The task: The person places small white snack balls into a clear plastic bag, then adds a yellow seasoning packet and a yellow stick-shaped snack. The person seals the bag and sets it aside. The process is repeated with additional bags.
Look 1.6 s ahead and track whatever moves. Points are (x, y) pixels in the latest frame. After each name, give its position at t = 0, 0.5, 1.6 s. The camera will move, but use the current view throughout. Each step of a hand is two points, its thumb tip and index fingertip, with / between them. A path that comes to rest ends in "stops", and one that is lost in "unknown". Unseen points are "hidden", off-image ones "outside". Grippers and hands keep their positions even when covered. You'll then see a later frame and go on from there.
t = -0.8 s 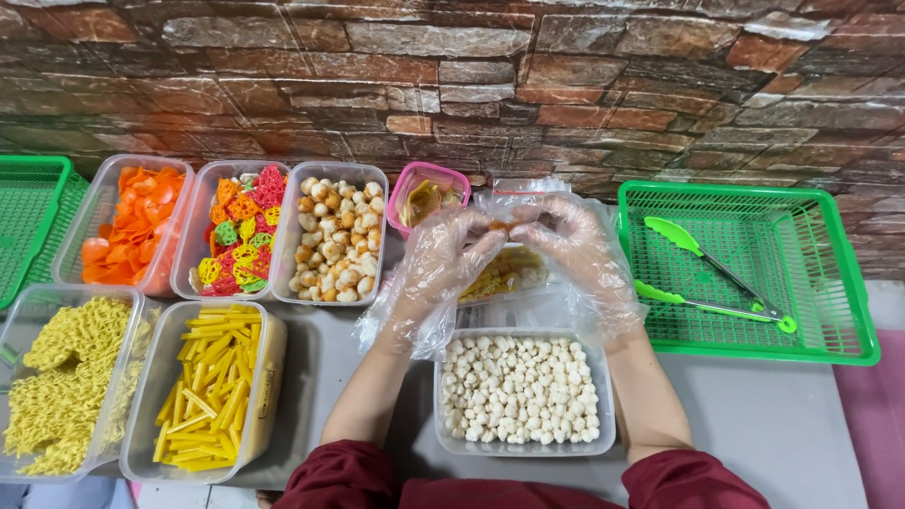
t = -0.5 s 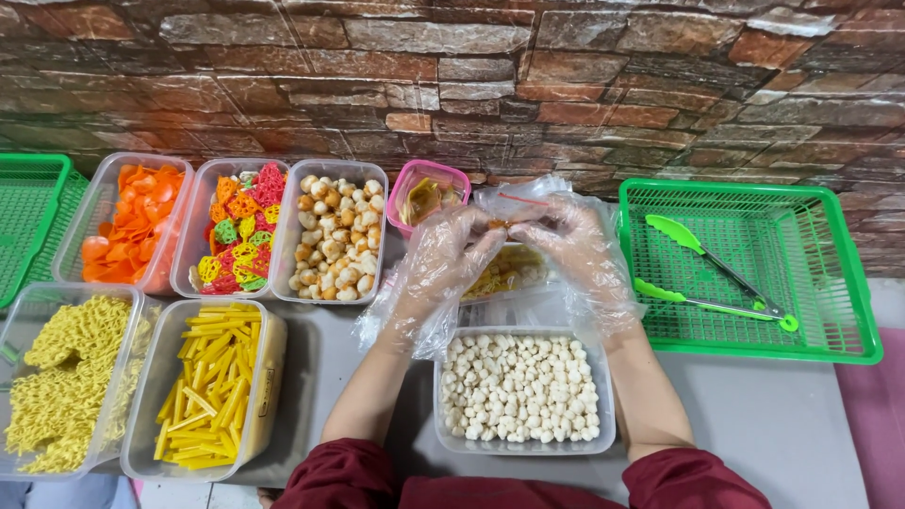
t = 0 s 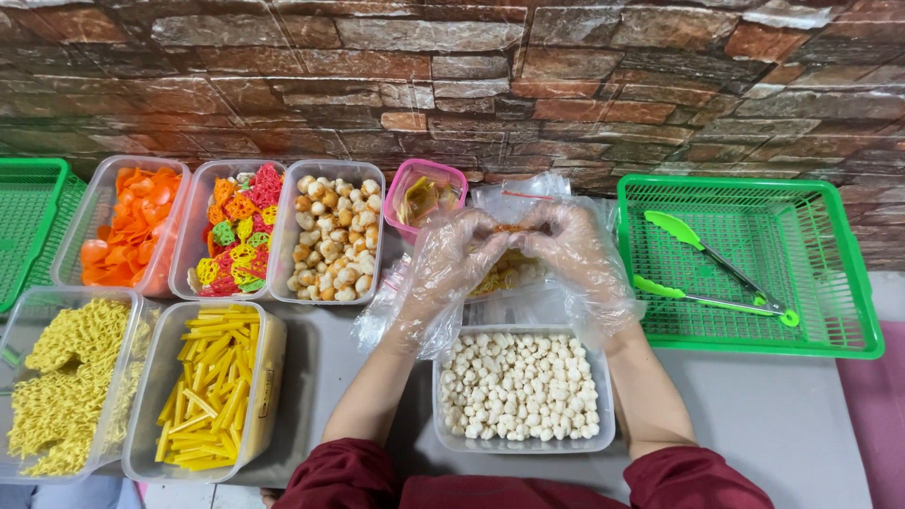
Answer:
left hand: (507, 242)/(496, 234) (499, 244)/(487, 229) (499, 221)/(496, 225)
right hand: (513, 241)/(517, 221) (498, 244)/(501, 217) (509, 220)/(506, 216)

